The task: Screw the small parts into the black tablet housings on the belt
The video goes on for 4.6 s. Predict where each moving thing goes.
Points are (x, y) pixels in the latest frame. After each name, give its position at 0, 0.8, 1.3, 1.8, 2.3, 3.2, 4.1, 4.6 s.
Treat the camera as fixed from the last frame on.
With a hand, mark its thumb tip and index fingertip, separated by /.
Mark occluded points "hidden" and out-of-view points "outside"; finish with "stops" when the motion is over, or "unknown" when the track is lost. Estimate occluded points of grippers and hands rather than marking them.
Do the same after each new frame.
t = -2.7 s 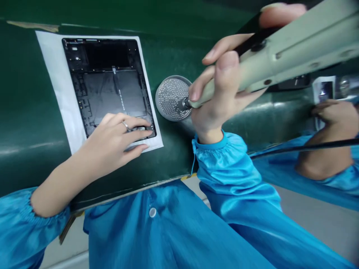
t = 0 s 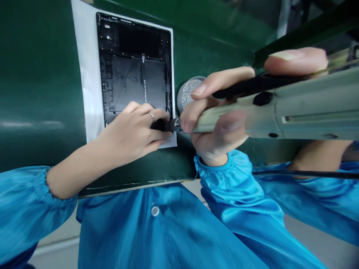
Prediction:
pale green electric screwdriver: hidden hidden (284, 90) (274, 87) (268, 93) (249, 102) (217, 95) (216, 91)
black tablet housing on white sheet: (136, 75) (135, 76) (134, 85) (130, 94) outside outside hidden hidden
left hand: (166, 138)/(169, 137) (165, 137)/(168, 138) (98, 120)/(73, 119) (100, 118)/(90, 126) outside outside unknown

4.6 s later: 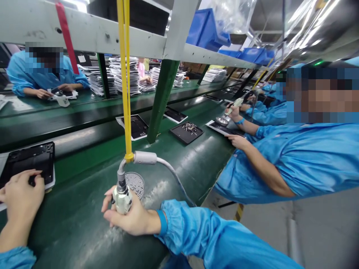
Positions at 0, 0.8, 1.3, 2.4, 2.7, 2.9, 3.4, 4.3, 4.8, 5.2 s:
pale green electric screwdriver: (122, 199) (125, 199) (128, 195) (142, 170) (143, 168) (144, 168) (142, 170) stops
right hand: (97, 230)/(106, 196) (100, 225)/(108, 194) (105, 216)/(112, 191) (126, 177)/(133, 168) (127, 176)/(133, 165) (127, 176)/(132, 166) (127, 178)/(132, 170) (125, 178)/(131, 169) (124, 178)/(129, 169) (124, 179)/(128, 170)

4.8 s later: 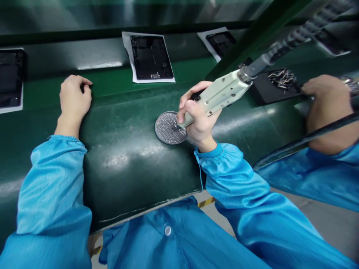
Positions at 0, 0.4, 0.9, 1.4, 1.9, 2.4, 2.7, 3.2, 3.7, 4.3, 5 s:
pale green electric screwdriver: (221, 93) (219, 95) (219, 95) (220, 93) (221, 94) (225, 99) (219, 103) (218, 103) (216, 102) (213, 102) (213, 103)
black tablet housing on white sheet: (151, 57) (151, 57) (151, 57) (151, 57) (151, 57) (151, 57) (151, 57) (151, 57) (151, 57) (103, 70) (94, 70)
left hand: (87, 87)/(92, 84) (86, 88)/(91, 85) (86, 88)/(92, 86) (87, 87)/(92, 84) (87, 88)/(92, 84) (87, 88)/(93, 84) (87, 88)/(93, 84) (88, 88)/(95, 84) (90, 86)/(91, 82) (89, 88)/(80, 74) (103, 85)/(100, 86)
right hand: (185, 102)/(192, 93) (184, 103)/(191, 93) (184, 103)/(190, 92) (185, 102)/(191, 92) (185, 105)/(193, 91) (191, 106)/(195, 94) (184, 112)/(188, 98) (186, 114)/(188, 101) (182, 112)/(186, 100) stops

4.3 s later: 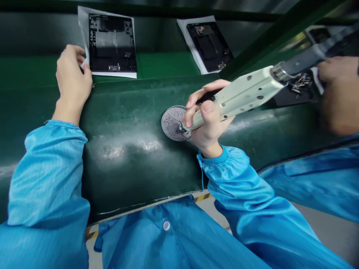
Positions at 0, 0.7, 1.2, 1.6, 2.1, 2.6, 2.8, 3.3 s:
black tablet housing on white sheet: (112, 43) (102, 38) (100, 24) (139, 88) (134, 121) (130, 120) stops
left hand: (91, 71)/(81, 53) (107, 67)/(103, 69) (101, 66)/(104, 60) (124, 127)/(136, 124) (145, 144)/(145, 134) (148, 141)/(152, 136) (153, 142)/(157, 142) (158, 147)/(161, 145)
right hand: (200, 104)/(209, 89) (200, 104)/(210, 90) (197, 106)/(209, 88) (201, 102)/(208, 88) (205, 102)/(205, 88) (206, 104)/(207, 87) stops

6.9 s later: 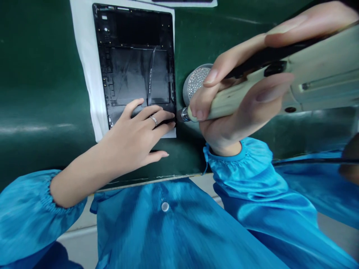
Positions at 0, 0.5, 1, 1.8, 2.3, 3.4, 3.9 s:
left hand: (164, 148)/(176, 129) (161, 142)/(176, 128) (161, 132)/(169, 124) (159, 131)/(168, 125) (171, 134)/(181, 121) (119, 78)/(133, 70) (83, 50)/(91, 44)

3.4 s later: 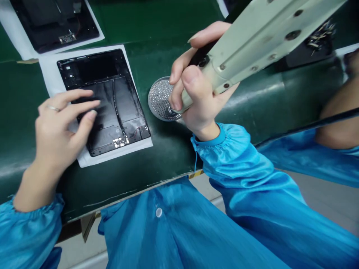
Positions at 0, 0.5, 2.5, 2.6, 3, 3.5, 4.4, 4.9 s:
pale green electric screwdriver: (255, 41) (234, 63) hidden (157, 113) (168, 99) (257, 57) (276, 49) (278, 46)
black tablet housing on white sheet: (105, 101) (103, 100) (93, 111) (93, 112) (82, 118) (65, 124) hidden hidden
left hand: (91, 114)/(101, 104) (58, 102)/(66, 92) (79, 109)/(87, 100) (80, 110)/(86, 100) (69, 116)/(60, 108) (84, 147)/(74, 157) (21, 54)/(9, 52) outside
right hand: (209, 75)/(187, 48) (196, 81)/(191, 53) unknown

